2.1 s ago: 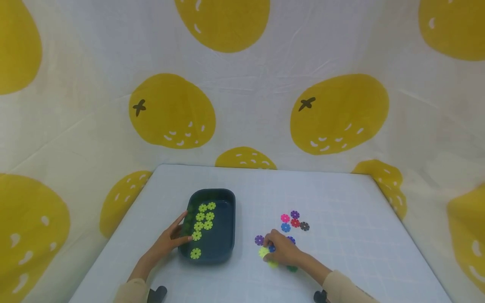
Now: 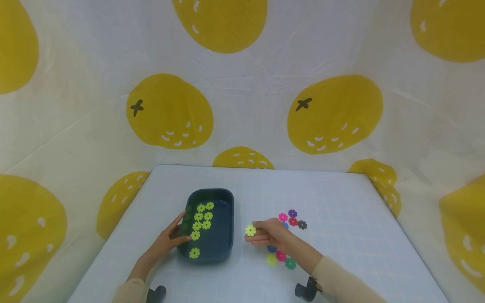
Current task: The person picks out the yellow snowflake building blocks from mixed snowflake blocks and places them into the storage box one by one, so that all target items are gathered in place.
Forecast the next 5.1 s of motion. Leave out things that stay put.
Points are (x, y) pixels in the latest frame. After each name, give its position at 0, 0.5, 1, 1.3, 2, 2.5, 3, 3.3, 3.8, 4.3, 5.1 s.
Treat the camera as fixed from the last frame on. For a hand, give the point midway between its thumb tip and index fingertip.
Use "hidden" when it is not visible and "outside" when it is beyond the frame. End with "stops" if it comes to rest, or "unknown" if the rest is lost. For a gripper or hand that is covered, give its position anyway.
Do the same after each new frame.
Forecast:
yellow snowflake block: (251, 231) (237, 228) (223, 221) (208, 218) hidden hidden hidden hidden hidden hidden hidden
right hand: (249, 228) (236, 226) (221, 219) (210, 218) (201, 230) (193, 233) (190, 232) (191, 233) (191, 235) (191, 235) (199, 237)

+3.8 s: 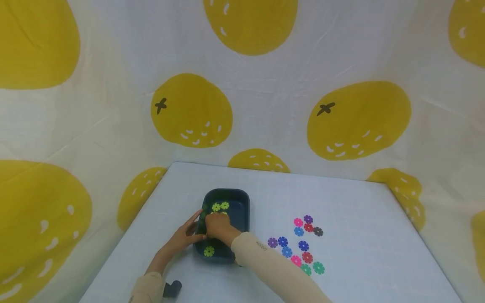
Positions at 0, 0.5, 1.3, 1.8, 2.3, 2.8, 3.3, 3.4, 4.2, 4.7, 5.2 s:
right hand: (206, 233) (206, 233) (214, 236) (218, 233) (244, 220) (288, 249) (285, 268) stops

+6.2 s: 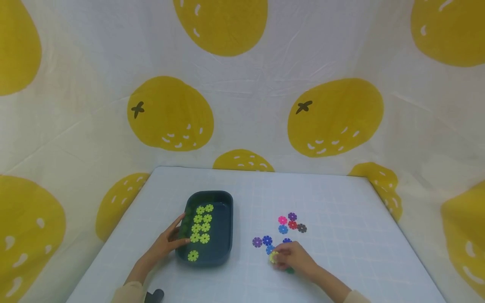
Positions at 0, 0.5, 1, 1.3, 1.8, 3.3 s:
yellow snowflake block: (274, 257) (276, 254) (272, 239) (264, 233) (244, 218) hidden
right hand: (272, 261) (276, 256) (271, 239) (262, 232) (243, 217) unknown

